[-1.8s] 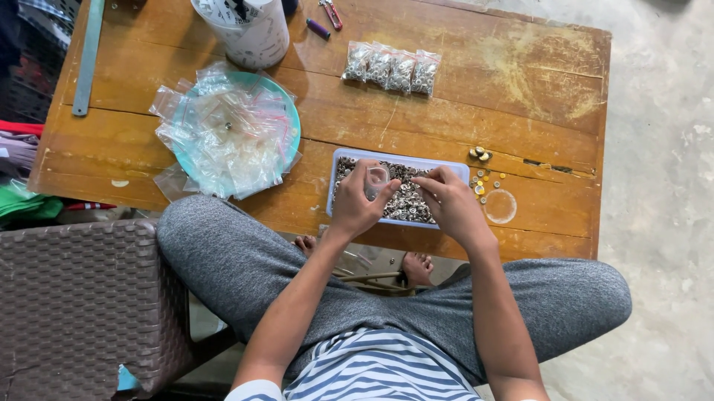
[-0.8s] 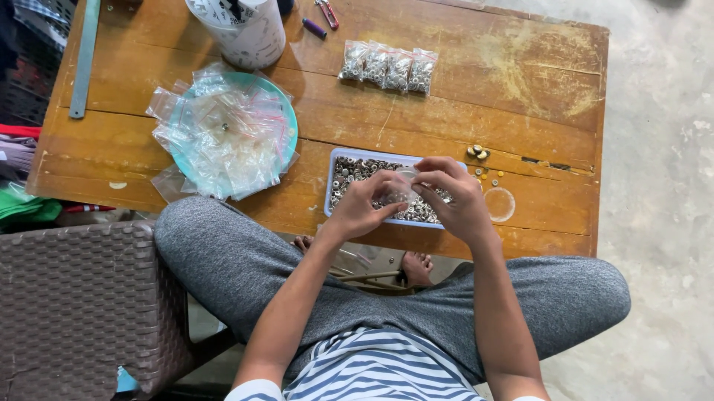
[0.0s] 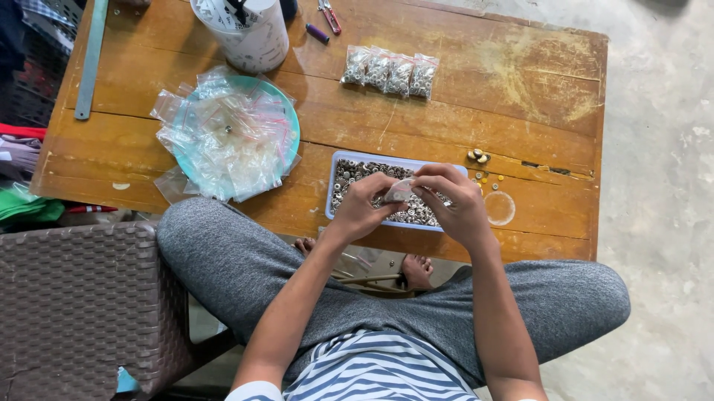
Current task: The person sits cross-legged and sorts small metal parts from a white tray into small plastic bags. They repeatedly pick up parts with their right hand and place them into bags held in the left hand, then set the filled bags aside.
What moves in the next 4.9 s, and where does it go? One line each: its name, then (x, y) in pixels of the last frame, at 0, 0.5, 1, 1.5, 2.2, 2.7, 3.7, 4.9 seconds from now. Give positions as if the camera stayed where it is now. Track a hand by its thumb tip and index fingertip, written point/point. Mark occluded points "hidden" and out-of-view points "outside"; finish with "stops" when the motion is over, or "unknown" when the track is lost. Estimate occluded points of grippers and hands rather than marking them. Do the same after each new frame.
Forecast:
small clear plastic container: (398, 190) (398, 193) (401, 194) (396, 190) (398, 194) (386, 188) (370, 180) (386, 194)
left hand: (406, 209)/(406, 188) (412, 213)/(406, 195) (420, 213)/(415, 205) (413, 202)/(411, 199) (413, 204)/(409, 199) (406, 195)/(397, 177) (394, 182)/(383, 172) (406, 198)/(402, 184)
right hand: (415, 188)/(411, 184) (412, 188)/(407, 186) (413, 187)/(409, 184) (414, 188)/(409, 184) (410, 192)/(406, 188) (412, 184)/(406, 177) (400, 198)/(403, 196) (402, 191)/(405, 184)

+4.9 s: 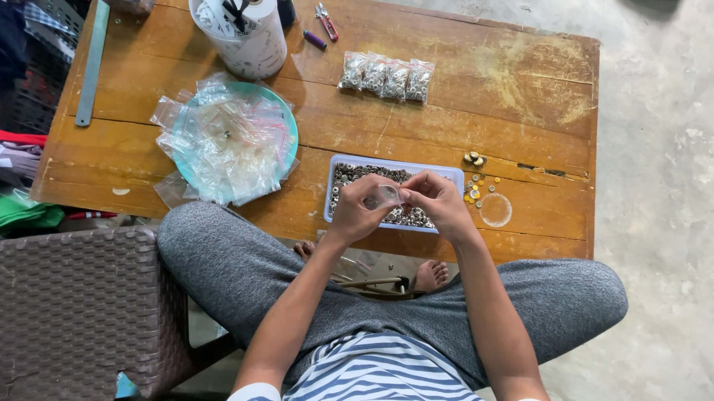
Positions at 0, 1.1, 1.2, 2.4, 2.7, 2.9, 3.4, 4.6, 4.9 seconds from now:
small clear plastic container: (384, 197) (387, 196) (386, 197) (388, 196) (385, 190) (373, 183) (369, 170) (381, 187) (388, 191)
left hand: (404, 201)/(400, 187) (401, 197)/(397, 193) (400, 197)/(396, 193) (411, 206)/(400, 186) (411, 200)/(397, 187) (402, 186)/(385, 180) (381, 190)/(367, 154) (402, 199)/(391, 185) (408, 202)/(394, 190)
right hand: (400, 194)/(402, 188) (398, 190)/(401, 186) (402, 187)/(403, 184) (406, 188)/(403, 181) (417, 184)/(402, 174) (424, 179)/(416, 169) (394, 209)/(387, 194) (411, 181)/(407, 172) (405, 185)/(404, 178)

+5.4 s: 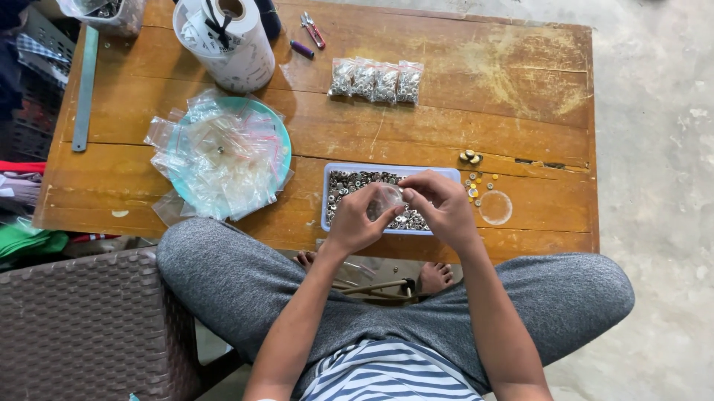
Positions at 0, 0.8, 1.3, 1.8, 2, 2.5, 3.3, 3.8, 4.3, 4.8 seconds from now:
small clear plastic container: (386, 200) (385, 205) (386, 206) (388, 208) (385, 208) (378, 206) (384, 205) (379, 199) (357, 186) (365, 189)
left hand: (407, 211)/(396, 197) (399, 199)/(397, 192) (397, 197)/(397, 187) (395, 200)/(399, 187) (396, 199)/(397, 187) (399, 199)/(398, 184) (397, 203)/(388, 210) (409, 209)/(391, 199) (378, 185)/(367, 172) (393, 192)/(367, 171)
right hand: (405, 189)/(399, 182) (399, 189)/(396, 186) (398, 189)/(397, 185) (399, 189)/(397, 188) (405, 187)/(400, 186) (403, 194)/(393, 191) (395, 200)/(388, 196) (411, 187)/(403, 181) (387, 211)/(386, 189) (403, 197)/(394, 189)

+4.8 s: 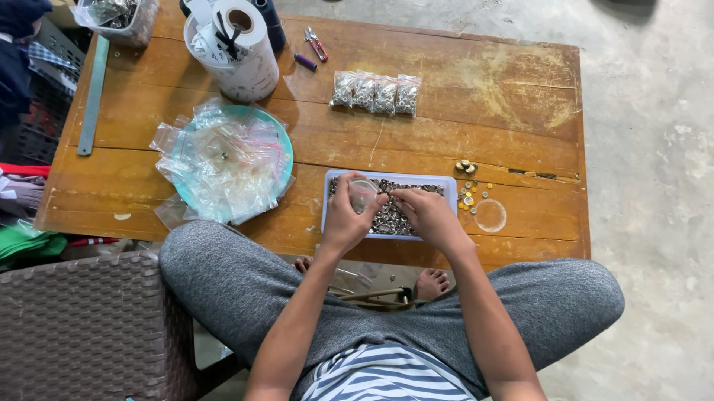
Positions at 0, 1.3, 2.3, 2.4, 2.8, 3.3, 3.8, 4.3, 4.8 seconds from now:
small clear plastic container: (363, 195) (375, 197) (382, 205) (382, 205) (382, 207) (378, 202) (371, 188) (383, 197) (382, 207)
left hand: (390, 198)/(365, 178) (398, 204)/(387, 183) (401, 211)/(390, 202) (402, 212)/(391, 202) (402, 215)/(391, 203) (394, 203)/(389, 201) (386, 200)/(377, 173) (394, 210)/(388, 189) (404, 214)/(394, 202)
right hand: (400, 204)/(390, 196) (397, 215)/(395, 206) (401, 197)/(400, 193) (398, 200)/(396, 197) (394, 204)/(391, 198) (412, 208)/(415, 194) (397, 217)/(393, 204) (407, 206)/(399, 198) (405, 200)/(404, 192)

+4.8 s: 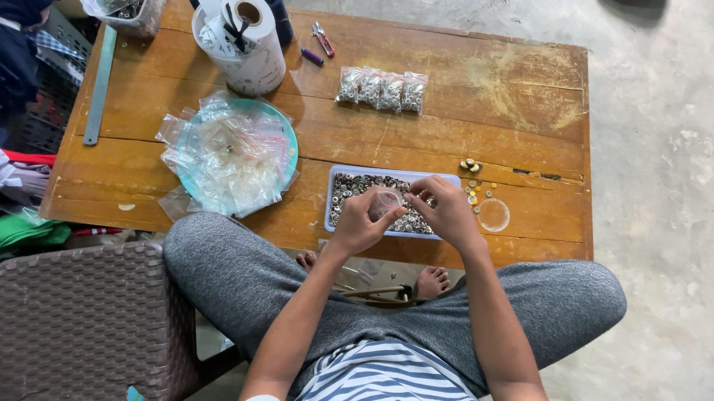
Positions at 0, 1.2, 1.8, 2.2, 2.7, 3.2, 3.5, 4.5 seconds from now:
small clear plastic container: (386, 204) (383, 203) (372, 192) (373, 193) (378, 196) (385, 200) (388, 204) (383, 196)
left hand: (408, 212)/(399, 199) (400, 211)/(395, 194) (395, 197)/(379, 186) (395, 192)/(380, 191) (400, 198)/(388, 192) (403, 208)/(391, 195) (406, 213)/(397, 197) (401, 202)/(390, 186)
right hand: (409, 198)/(409, 190) (406, 211)/(403, 196) (409, 206)/(403, 200) (412, 197)/(400, 190) (405, 193)/(405, 186) (412, 181)/(413, 185) (403, 191)/(402, 189) (399, 216)/(398, 206)

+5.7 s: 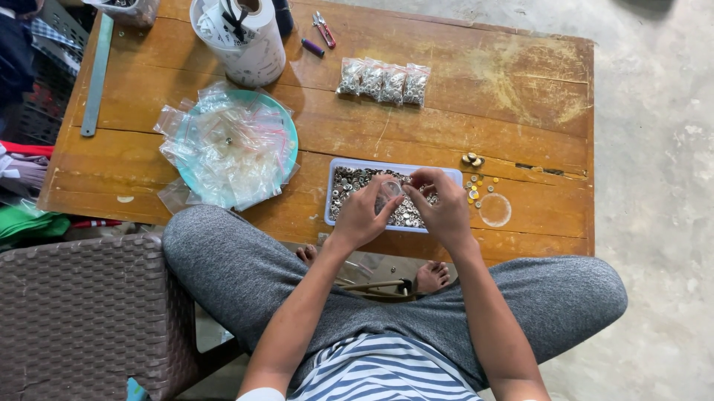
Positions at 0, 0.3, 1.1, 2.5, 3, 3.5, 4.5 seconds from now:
left hand: (404, 202)/(398, 184) (404, 207)/(401, 187) (398, 199)/(394, 170) (396, 191)/(393, 187) (398, 192)/(396, 190) (410, 210)/(404, 203) (402, 203)/(393, 173)
right hand: (404, 187)/(410, 177) (402, 190)/(405, 185) (401, 200)/(400, 186) (401, 207)/(397, 199) (401, 194)/(399, 192) (403, 188)/(400, 189) (400, 208)/(401, 197)

